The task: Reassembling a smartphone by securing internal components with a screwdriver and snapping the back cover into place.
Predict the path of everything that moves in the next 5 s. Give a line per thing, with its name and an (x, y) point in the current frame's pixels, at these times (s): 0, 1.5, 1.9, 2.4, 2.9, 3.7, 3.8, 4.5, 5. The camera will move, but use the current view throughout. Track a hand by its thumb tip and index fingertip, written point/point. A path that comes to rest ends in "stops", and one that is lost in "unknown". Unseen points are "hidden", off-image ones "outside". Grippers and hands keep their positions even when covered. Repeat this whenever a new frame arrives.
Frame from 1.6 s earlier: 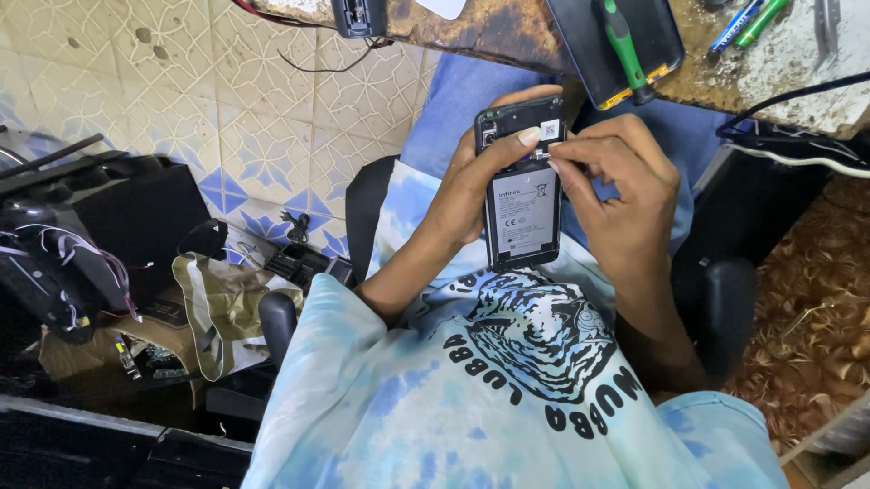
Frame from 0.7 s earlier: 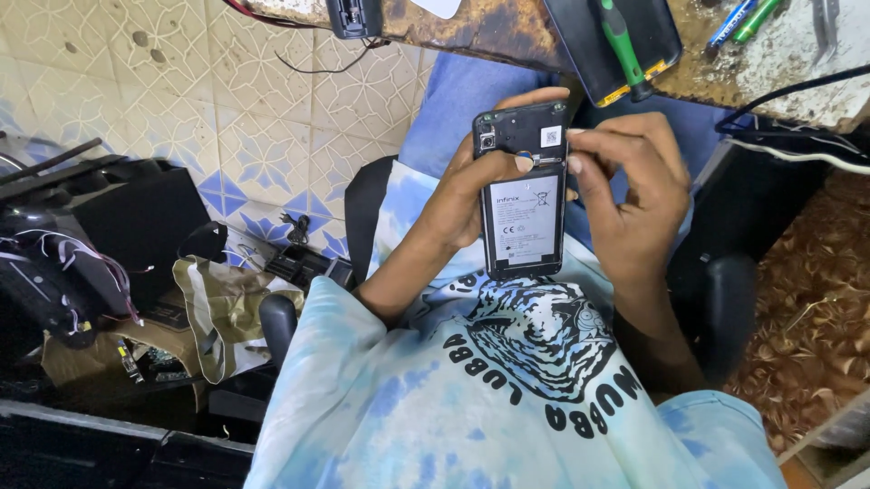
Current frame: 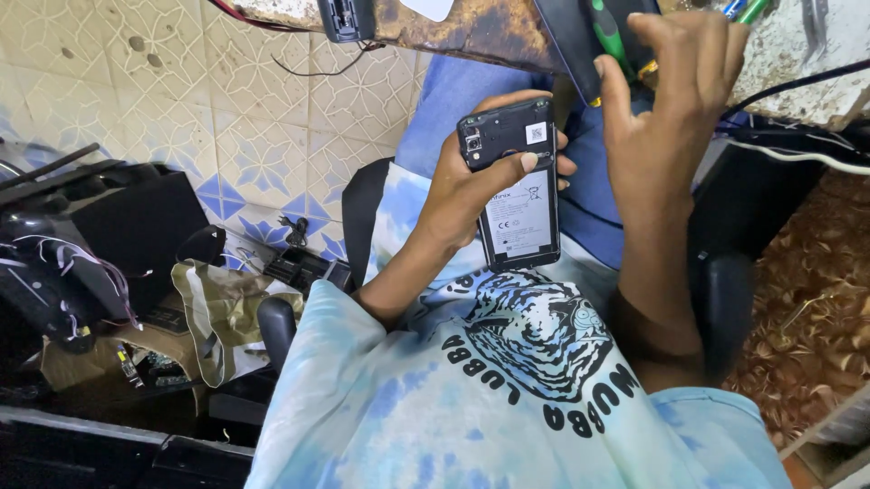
opened black smartphone with exposed battery: (513, 182) (490, 166) (490, 166) (491, 168) (492, 167) (492, 165) (496, 162) (502, 168) (494, 170)
green-handled screwdriver: (610, 38) (596, 178) (595, 181) (592, 184) (596, 185) (601, 190) (598, 189) (602, 181) (598, 175)
left hand: (537, 159)/(544, 100) (505, 129)/(526, 112) (503, 129)/(524, 114) (503, 132)/(530, 114) (505, 131)/(517, 110) (513, 137)/(508, 96) (515, 136)/(514, 96) (519, 142)/(519, 102) (512, 135)/(510, 105)
right hand: (602, 50)/(634, 29) (607, 192)/(613, 179) (605, 197)/(611, 182) (601, 197)/(604, 184) (607, 199)/(612, 187) (611, 199)/(621, 188) (608, 202)/(634, 187) (596, 199)/(643, 192) (585, 188)/(630, 181)

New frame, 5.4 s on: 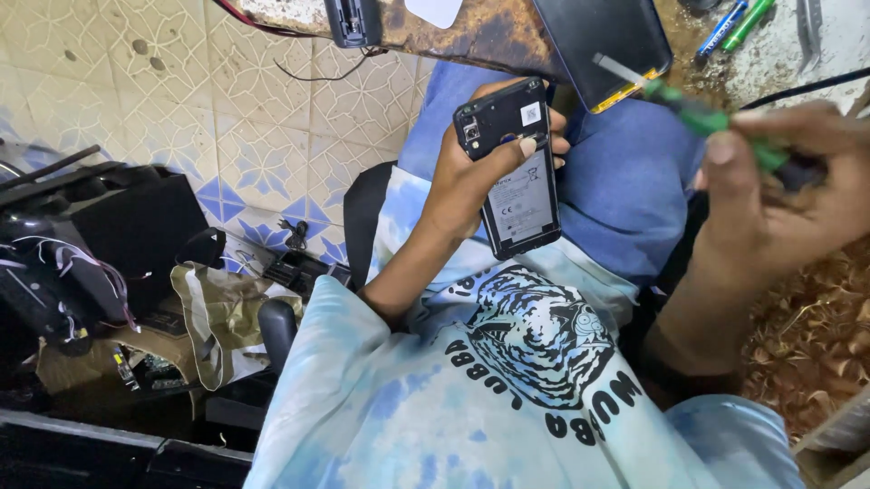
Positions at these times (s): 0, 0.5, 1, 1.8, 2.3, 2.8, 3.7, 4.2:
opened black smartphone with exposed battery: (511, 168) (500, 170) (541, 144) (562, 147) (561, 145) (563, 148) (562, 172) (559, 175)
green-handled screwdriver: (707, 120) (680, 62) (684, 92) (683, 110) (681, 115) (699, 139) (697, 183) (640, 205)
left hand: (532, 144)/(530, 92) (468, 97)/(533, 91) (510, 65)/(582, 39) (543, 67)/(608, 28) (542, 69)/(607, 27) (515, 61)/(597, 15) (488, 77)/(626, 49) (490, 77)/(616, 44)
right hand: (709, 130)/(744, 127) (700, 67)/(700, 60) (708, 115)/(709, 102) (704, 137)/(703, 125) (699, 143)/(700, 133) (726, 173)/(741, 152) (727, 224)/(736, 209) (672, 241)/(682, 227)

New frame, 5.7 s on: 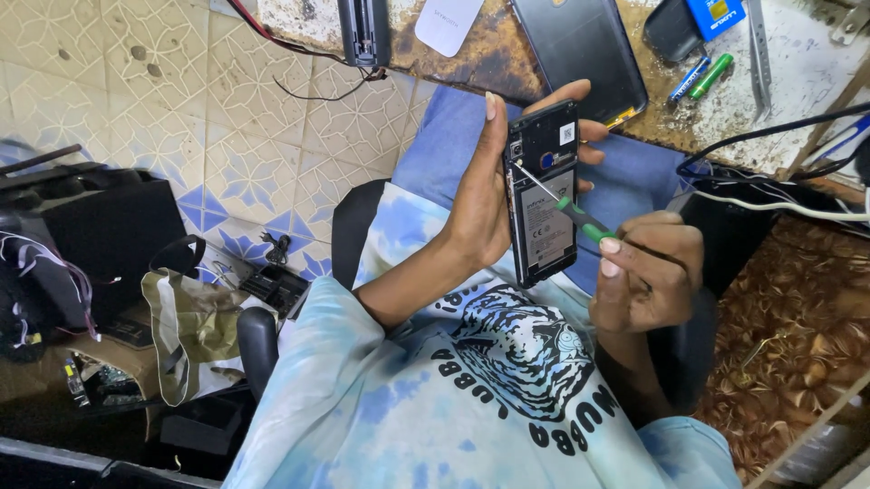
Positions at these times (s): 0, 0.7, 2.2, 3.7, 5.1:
opened black smartphone with exposed battery: (542, 192) (539, 189) (538, 207) (545, 221) (541, 223)
green-handled screwdriver: (587, 224) (597, 230) (608, 236) (623, 241) (606, 244)
left hand: (495, 103)/(586, 89) (507, 113)/(585, 89) (522, 125)/(597, 108) (538, 141)/(610, 131) (533, 141)/(598, 133)
right hand: (615, 259)/(611, 249) (627, 264)/(626, 254) (624, 245)/(639, 246) (641, 271)/(674, 257) (608, 259)/(649, 257)

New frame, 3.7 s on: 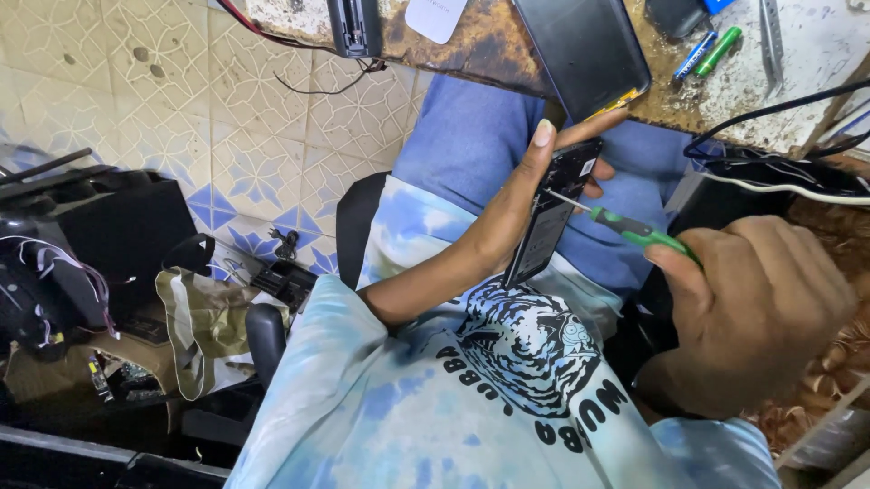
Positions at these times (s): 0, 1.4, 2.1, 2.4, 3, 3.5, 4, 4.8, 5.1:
opened black smartphone with exposed battery: (549, 211) (545, 212) (551, 214) (512, 191) (510, 196) stops
green-handled screwdriver: (631, 230) (612, 233) (610, 228) (653, 134) (643, 145) (633, 192) (622, 200) stops
left hand: (538, 128)/(615, 114) (534, 128)/(603, 116) (513, 133)/(599, 115) (445, 111)/(544, 98) (441, 114)/(551, 103) (441, 116)/(559, 107) stops
right hand: (649, 261)/(685, 245) (615, 248)/(658, 246) (597, 242)/(639, 233) (663, 149)/(672, 135) (663, 169)/(669, 152) (657, 213)/(663, 201) (645, 221)/(651, 212) (641, 223)/(645, 214) (641, 223)/(644, 214)

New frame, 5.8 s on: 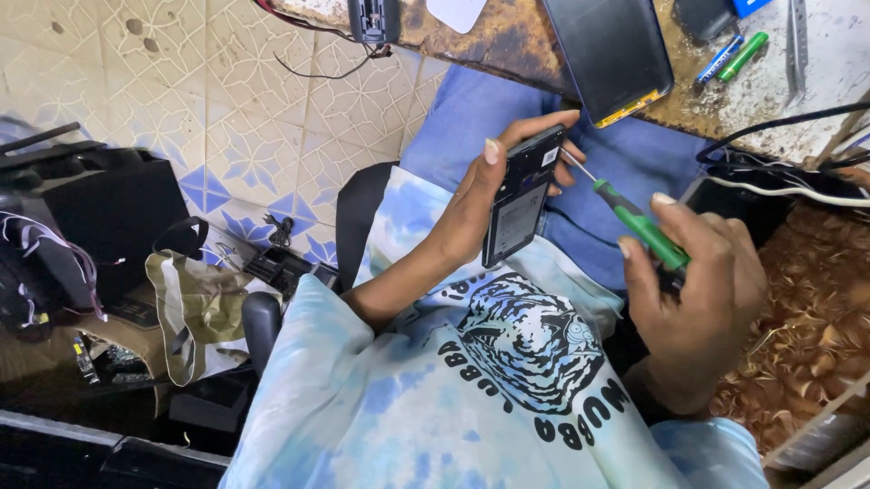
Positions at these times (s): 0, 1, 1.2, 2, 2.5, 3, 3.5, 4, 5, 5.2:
opened black smartphone with exposed battery: (521, 196) (534, 209) (535, 212) (540, 181) (544, 190) (531, 184) (526, 186) (518, 184) (538, 151) (546, 142)
green-handled screwdriver: (628, 215) (646, 213) (643, 211) (698, 184) (704, 153) (752, 102) (786, 61) (768, 60) stops
purple phone back cover with dark inside: (606, 39) (606, 39) (606, 39) (606, 39) (606, 39) (606, 39) (606, 39) (623, 17) (658, 64) (632, 78)
left hand: (491, 143)/(574, 119) (512, 154)/(586, 134) (519, 157)/(587, 137) (491, 85)/(598, 94) (487, 84)/(612, 105) (472, 85)/(579, 99) (469, 87)/(570, 98) (461, 87)/(554, 95) (460, 65)/(560, 55) (467, 61)/(560, 61)
right hand: (636, 225)/(655, 213) (666, 231)/(694, 240) (654, 223)/(687, 229) (720, 209)/(730, 203) (713, 177)/(714, 170) (707, 152)/(746, 99) (724, 109)/(760, 72) (622, 96)/(625, 106) (719, 148)/(711, 144) (682, 149)/(670, 130)

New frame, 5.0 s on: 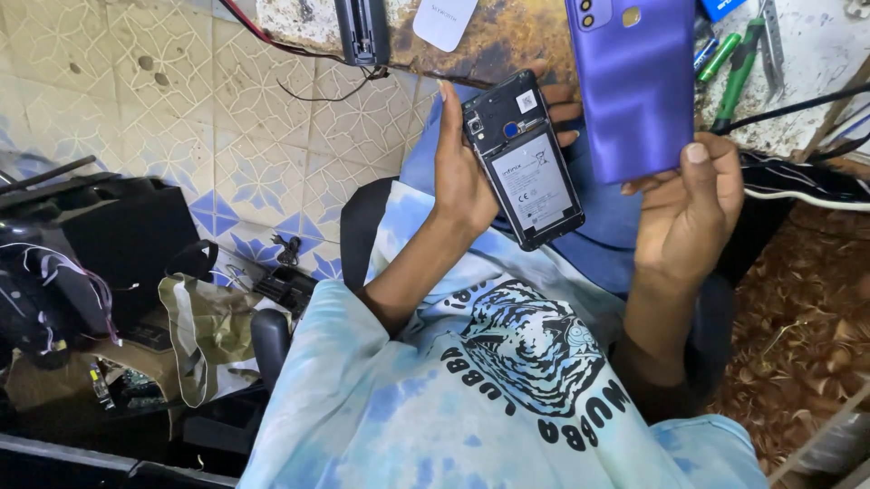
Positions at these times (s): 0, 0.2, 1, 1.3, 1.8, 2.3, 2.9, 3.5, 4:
opened black smartphone with exposed battery: (523, 162) (529, 152) (533, 153) (535, 153) (530, 162) (531, 171) (527, 165) (538, 173) (536, 180)
purple phone back cover with dark inside: (632, 75) (610, 89) (607, 108) (610, 109) (596, 126) (582, 126) (605, 114) (606, 117) (608, 120)
left hand: (445, 86)/(538, 72) (450, 81)/(538, 77) (460, 71)/(555, 57) (463, 72)/(555, 55) (460, 79)/(545, 80) (457, 82)/(544, 91) (448, 86)/(531, 83) (453, 91)/(564, 76) (454, 101)/(565, 85)
right hand: (697, 151)/(690, 147) (663, 153)/(650, 136) (645, 168)/(638, 146) (646, 166)/(638, 148) (652, 171)/(648, 148) (651, 172)/(651, 146) (671, 170)/(669, 144) (664, 163)/(659, 141) (663, 165)/(657, 144)

